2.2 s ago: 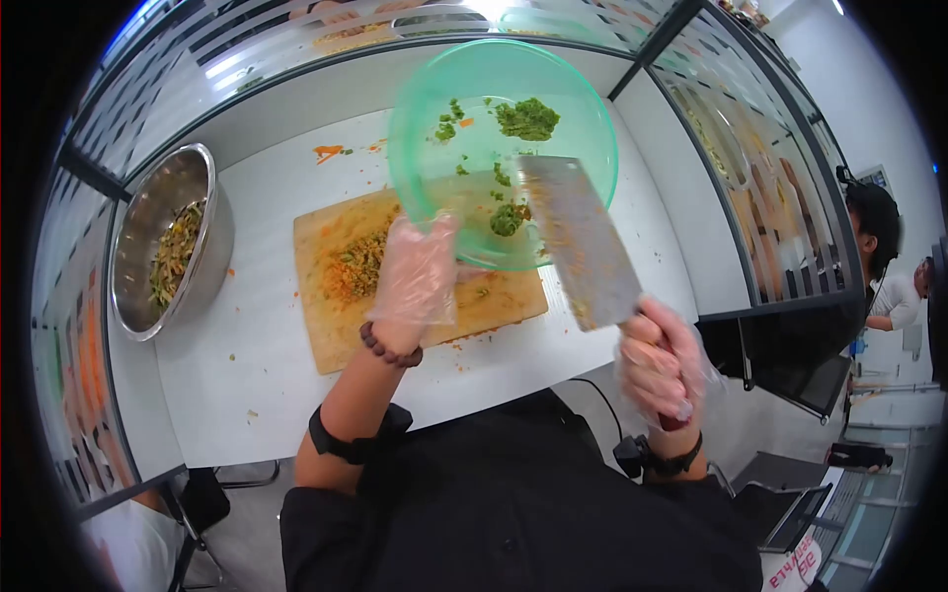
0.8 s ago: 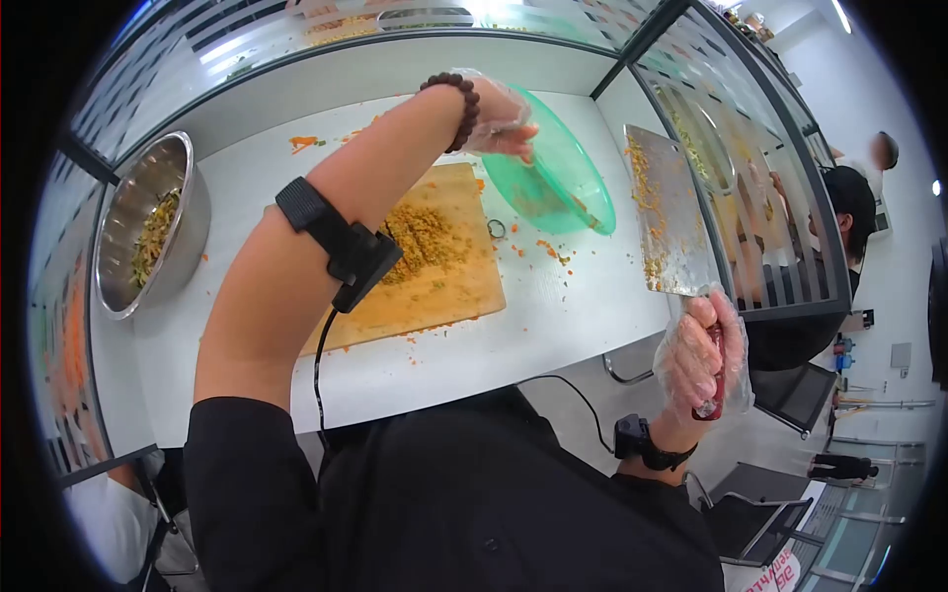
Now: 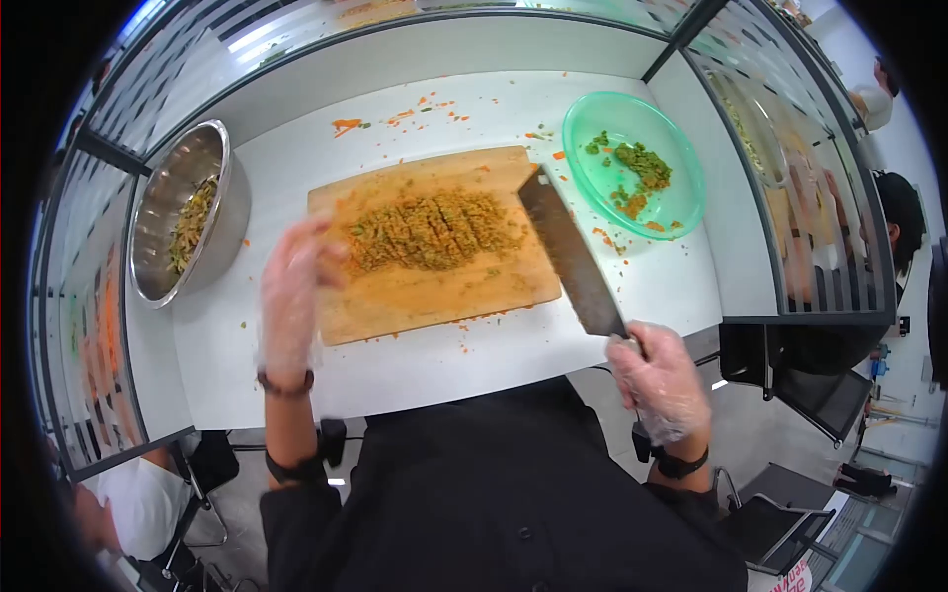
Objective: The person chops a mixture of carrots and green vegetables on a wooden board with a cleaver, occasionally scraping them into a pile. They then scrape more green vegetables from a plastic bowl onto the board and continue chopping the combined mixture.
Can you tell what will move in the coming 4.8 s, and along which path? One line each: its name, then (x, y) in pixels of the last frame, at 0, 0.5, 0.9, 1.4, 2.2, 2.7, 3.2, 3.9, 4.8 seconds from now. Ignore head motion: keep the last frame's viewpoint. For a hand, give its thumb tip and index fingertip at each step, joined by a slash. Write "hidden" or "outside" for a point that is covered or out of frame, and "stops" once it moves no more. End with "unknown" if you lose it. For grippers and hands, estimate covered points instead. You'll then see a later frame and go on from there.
cleaver with red handle: (575, 258) (476, 213) (450, 219) (407, 242) (374, 249) (381, 236) (358, 244) (325, 263) (467, 226)
left hand: (307, 238)/(328, 224) (277, 369)/(282, 357) (286, 370)/(289, 359) (288, 369)/(293, 361) (287, 370)/(287, 359) (285, 369)/(287, 359) (284, 366)/(286, 358) (295, 374)/(298, 362) (295, 376)/(296, 361)
right hand: (611, 343)/(614, 354) (497, 281)/(521, 301) (500, 270)/(527, 276) (469, 257)/(513, 262) (440, 271)/(477, 269) (441, 258)/(486, 262) (425, 298)/(449, 294) (386, 334)/(386, 322) (522, 270)/(540, 310)

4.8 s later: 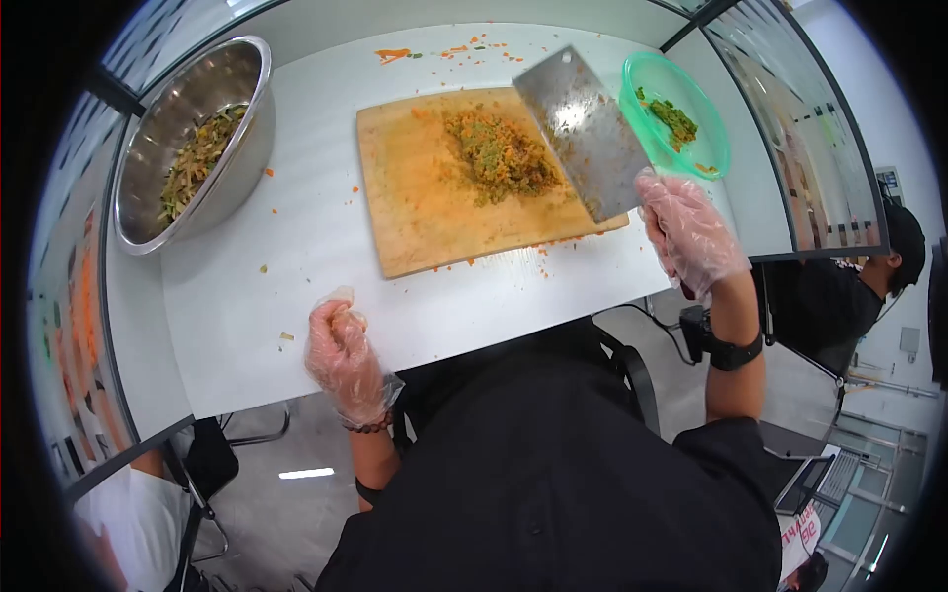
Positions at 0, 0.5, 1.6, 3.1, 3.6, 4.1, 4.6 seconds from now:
cleaver with red handle: (584, 136) (523, 151) (539, 135) (525, 135) (511, 136) (530, 112) (540, 135)
right hand: (642, 178)/(653, 218) (583, 185)/(612, 199) (608, 170)/(626, 182) (586, 167)/(607, 179) (578, 180)/(603, 191) (596, 161)/(618, 174) (600, 171)/(615, 172)

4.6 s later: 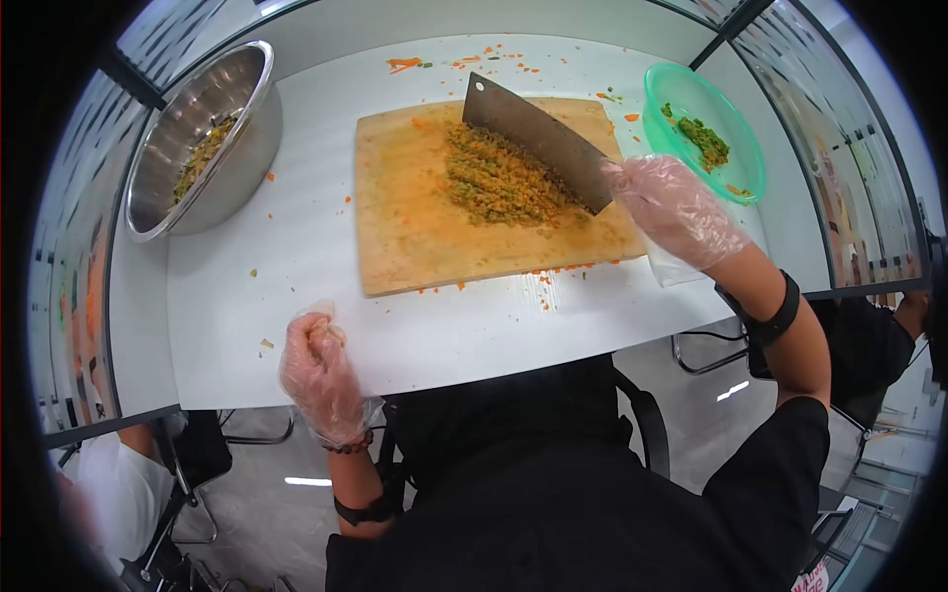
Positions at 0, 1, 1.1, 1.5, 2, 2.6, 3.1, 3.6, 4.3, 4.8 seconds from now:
cleaver with red handle: (539, 141) (569, 114) (568, 131) (575, 129) (561, 116) (539, 116) (528, 152) (512, 150) (502, 169) (492, 185)
right hand: (606, 181)/(629, 187) (632, 157)/(651, 173) (633, 162)/(650, 175) (644, 173)/(645, 168) (623, 160)/(641, 174) (607, 165)/(627, 181) (589, 189)/(618, 198) (591, 196)/(611, 202) (584, 214)/(606, 221) (577, 233)/(605, 236)

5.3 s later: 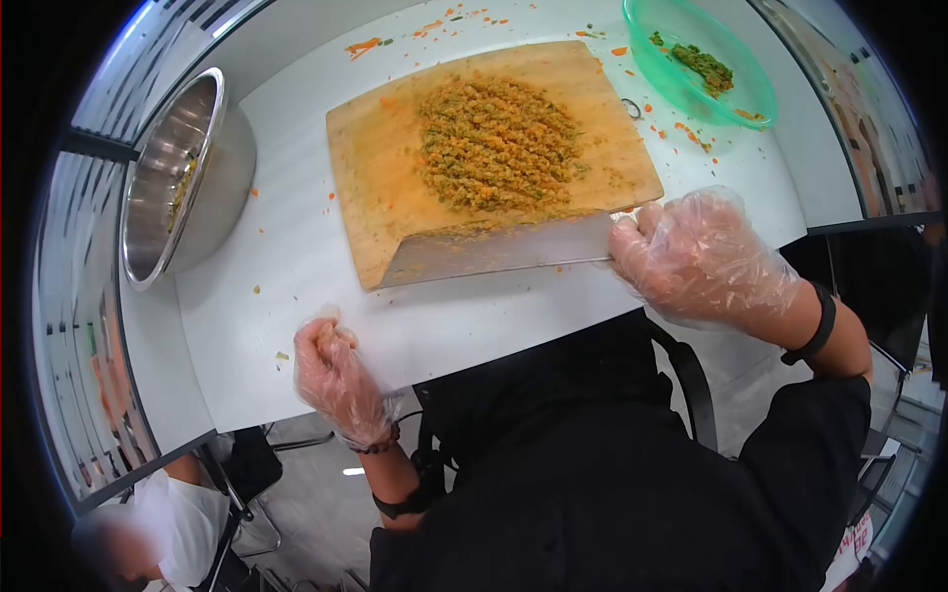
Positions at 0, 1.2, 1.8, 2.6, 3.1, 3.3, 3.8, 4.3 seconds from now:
cleaver with red handle: (504, 249) (516, 123) (479, 126) (481, 74) (494, 53) (492, 62) (485, 74) (479, 74)
right hand: (636, 251)/(658, 251) (594, 96)/(609, 105) (570, 118)/(598, 113) (611, 88)/(593, 85) (600, 77)/(625, 93) (601, 74)/(626, 85) (597, 97)/(623, 107) (596, 86)/(626, 102)

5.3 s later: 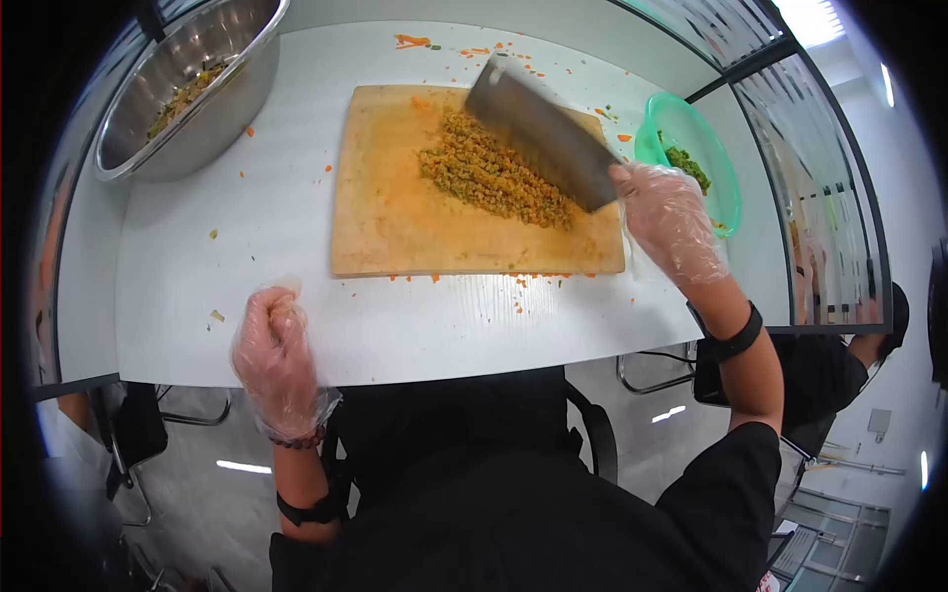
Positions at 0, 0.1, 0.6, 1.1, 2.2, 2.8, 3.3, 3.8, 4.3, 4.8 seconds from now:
cleaver with red handle: (542, 133) (554, 124) (573, 106) (562, 131) (647, 213) (596, 198) (608, 201) (574, 165) (514, 189) (595, 156)
pile of minced carrots and greens: (492, 172) (492, 172) (492, 172) (492, 172) (492, 172) (492, 172) (516, 169) (511, 165) (515, 158) (534, 169)
right hand: (620, 172)/(632, 190) (639, 161)/(640, 174) (647, 165)/(644, 173) (638, 165)/(649, 182) (681, 260)/(679, 291) (615, 254)/(608, 223) (619, 297)/(629, 247) (566, 278)/(590, 195) (539, 319)/(520, 240) (597, 287)/(584, 208)

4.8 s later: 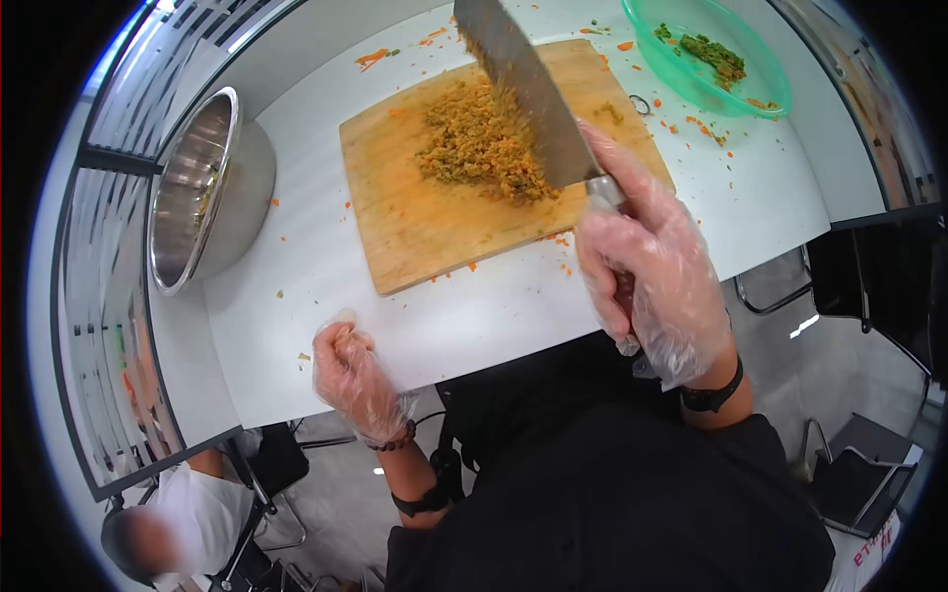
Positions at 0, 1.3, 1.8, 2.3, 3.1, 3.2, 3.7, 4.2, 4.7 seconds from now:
cleaver with red handle: (530, 92) (456, 109) (438, 127) (423, 144) (465, 119) (478, 111) (528, 118) (559, 103) (527, 111)
right hand: (589, 239)/(561, 149) (498, 263)/(492, 170) (491, 259)/(486, 175) (466, 276)/(460, 184) (499, 254)/(500, 165) (509, 249)/(510, 169) (565, 233)/(551, 162) (589, 219)/(580, 143) (570, 240)/(555, 161)

